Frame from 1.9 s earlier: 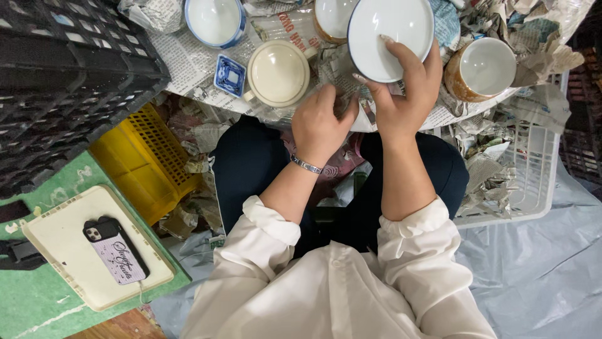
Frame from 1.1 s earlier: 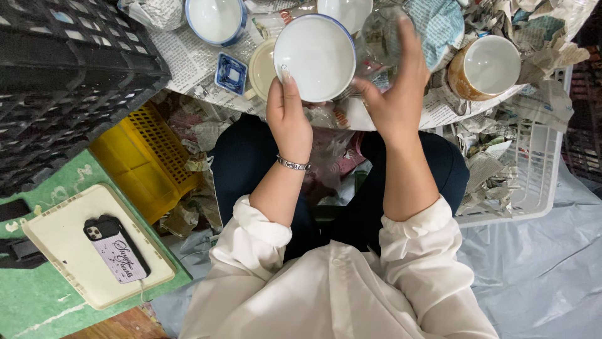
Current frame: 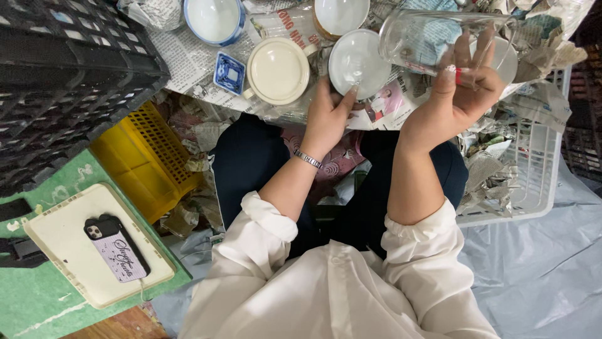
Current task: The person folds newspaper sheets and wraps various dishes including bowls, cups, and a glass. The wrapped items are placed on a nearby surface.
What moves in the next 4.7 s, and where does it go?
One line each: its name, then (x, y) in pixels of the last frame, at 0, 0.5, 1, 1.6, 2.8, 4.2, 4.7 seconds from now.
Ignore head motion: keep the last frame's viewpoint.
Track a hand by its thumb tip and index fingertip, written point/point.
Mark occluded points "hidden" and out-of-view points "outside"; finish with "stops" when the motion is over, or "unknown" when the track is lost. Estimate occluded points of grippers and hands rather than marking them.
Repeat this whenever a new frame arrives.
white bowl with dark blue rim: (360, 63) (355, 63) (344, 51) (355, 53) (355, 57) (368, 59) (350, 48)
tall clear drinking glass: (447, 43) (453, 86) (406, 68) (421, 85) (351, 128) (244, 19) (244, 2)
left hand: (355, 89)/(345, 78) (347, 89)/(340, 81) (338, 80)/(329, 68) (346, 82)/(340, 63) (341, 78)/(341, 74) (349, 104)/(351, 101) (355, 105)/(350, 105)
right hand: (448, 71)/(465, 74) (436, 109)/(476, 100) (391, 85)/(422, 79) (433, 90)/(457, 78) (361, 139)/(377, 122) (263, 28)/(293, 5) (261, 39)/(276, 15)

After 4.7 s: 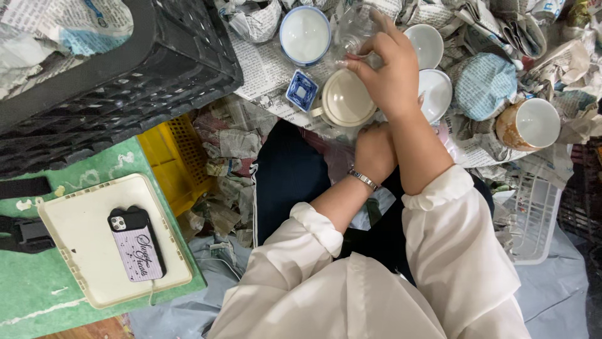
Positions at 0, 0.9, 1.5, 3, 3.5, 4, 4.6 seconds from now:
crumpled newspaper sheet with blue patch: hidden outside (436, 122) (415, 126) (420, 127) (450, 122) (433, 122)
left hand: (403, 138)/(399, 137) (423, 148)/(418, 136) (416, 140)/(434, 124) (404, 134)/(405, 125) (408, 144)/(401, 137) (357, 113)/(359, 94) (402, 162)/(386, 113)
right hand: (343, 65)/(364, 48) (394, 8)/outside (426, 130)/(458, 117) (412, 142)/(424, 116) (408, 140)/(449, 107) (437, 126)/(498, 89) (451, 138)/(451, 124)

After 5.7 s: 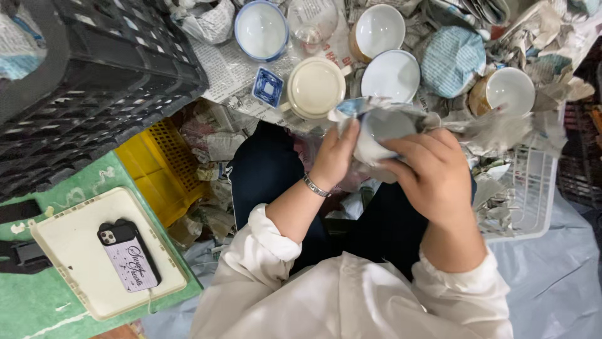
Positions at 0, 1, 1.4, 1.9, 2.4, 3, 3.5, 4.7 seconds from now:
crumpled newspaper sheet with blue patch: (428, 127) (386, 153) (404, 166) (370, 189) (362, 189) (376, 259) (377, 249) (364, 252)
small blue and white cup: (384, 136) outside (305, 6) (305, 6) (305, 6) hidden hidden hidden
left hand: (355, 123)/(369, 124) (397, 130)/(398, 121) (396, 137)/(396, 127) (355, 154)/(353, 160) (342, 159)/(357, 157) (392, 251)/(388, 211) (354, 232)/(339, 201) (318, 261)/(326, 257)
right hand: (381, 164)/(390, 143) (343, 3)/outside (367, 23)/outside outside outside (405, 246)/(397, 233) (414, 226)/(411, 217) (378, 306)/(390, 277)

